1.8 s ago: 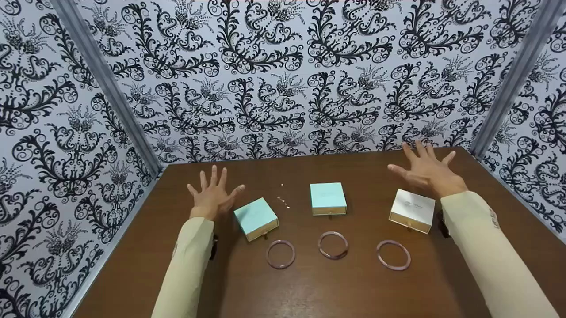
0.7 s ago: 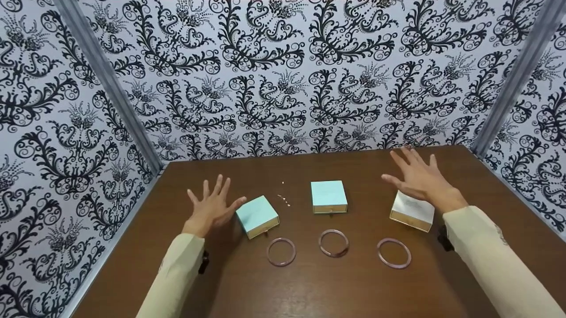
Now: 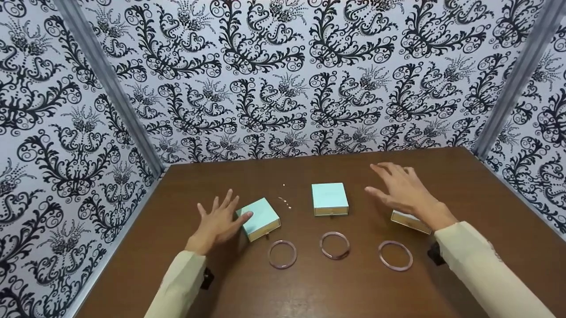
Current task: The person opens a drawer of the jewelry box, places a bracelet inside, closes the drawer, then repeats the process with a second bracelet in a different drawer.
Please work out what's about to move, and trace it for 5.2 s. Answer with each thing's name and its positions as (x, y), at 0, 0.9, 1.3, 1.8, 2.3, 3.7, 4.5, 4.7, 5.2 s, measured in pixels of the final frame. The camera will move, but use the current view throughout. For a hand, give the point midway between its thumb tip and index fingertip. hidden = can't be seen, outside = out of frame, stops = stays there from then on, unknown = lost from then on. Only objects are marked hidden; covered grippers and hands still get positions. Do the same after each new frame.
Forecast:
right hand: (370, 178) (333, 210) (315, 219) (296, 226) (287, 228) (268, 239) stops

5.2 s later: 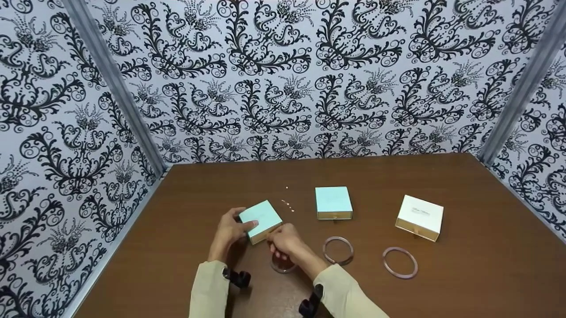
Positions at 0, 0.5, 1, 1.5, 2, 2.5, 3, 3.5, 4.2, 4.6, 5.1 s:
right hand: (267, 242) (271, 245) (273, 246) (277, 250) (279, 254) (281, 257) (285, 260) (287, 263) (289, 260) (295, 257) (299, 262)

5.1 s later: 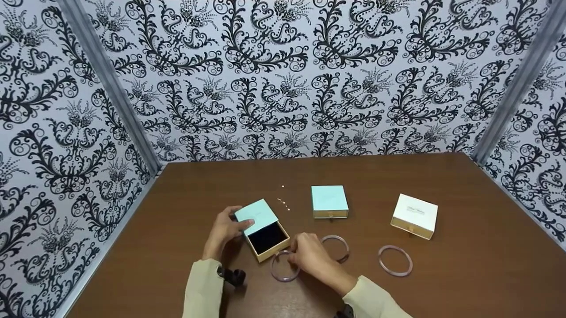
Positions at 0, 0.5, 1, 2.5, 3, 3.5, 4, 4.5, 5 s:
translucent purple bracelet: (286, 267) (284, 268) (283, 271) (278, 255) (273, 246) (272, 242) (270, 241) stops
right hand: (295, 261) (293, 262) (296, 263) (289, 248) (286, 241) (284, 238) (283, 236) (281, 232) (280, 233)

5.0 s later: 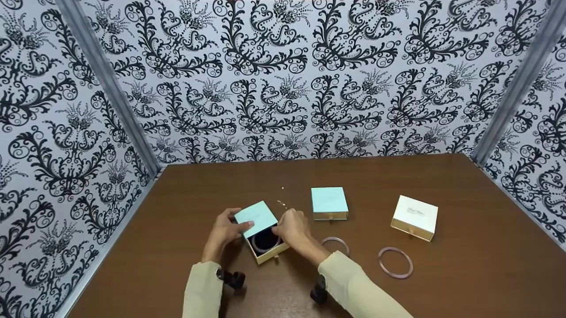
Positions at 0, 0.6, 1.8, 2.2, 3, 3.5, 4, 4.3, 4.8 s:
right hand: (280, 235) (276, 236) (283, 254) (281, 260) (275, 259) (275, 262) (276, 261) (275, 259) (273, 256)

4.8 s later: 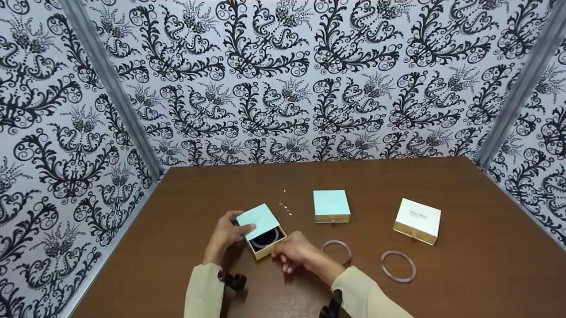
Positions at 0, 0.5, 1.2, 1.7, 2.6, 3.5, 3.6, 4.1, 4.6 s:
right hand: (275, 259) (274, 256) (272, 253) (270, 251) (268, 249) stops

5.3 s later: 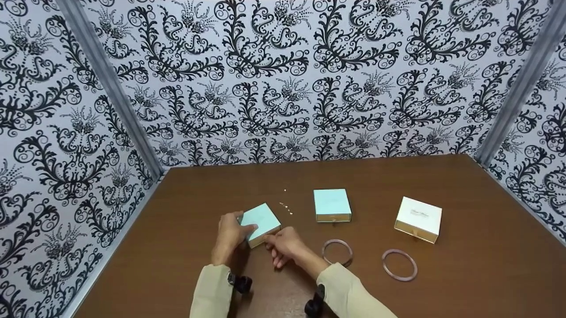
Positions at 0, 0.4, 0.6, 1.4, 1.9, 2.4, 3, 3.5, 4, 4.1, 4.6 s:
left hand: (251, 221) (253, 226) (255, 223) (276, 203) (304, 196) (315, 197) (321, 199) stops
right hand: (266, 246) (267, 249) (272, 246) (307, 223) (328, 212) (340, 211) (337, 222) (337, 225) stops

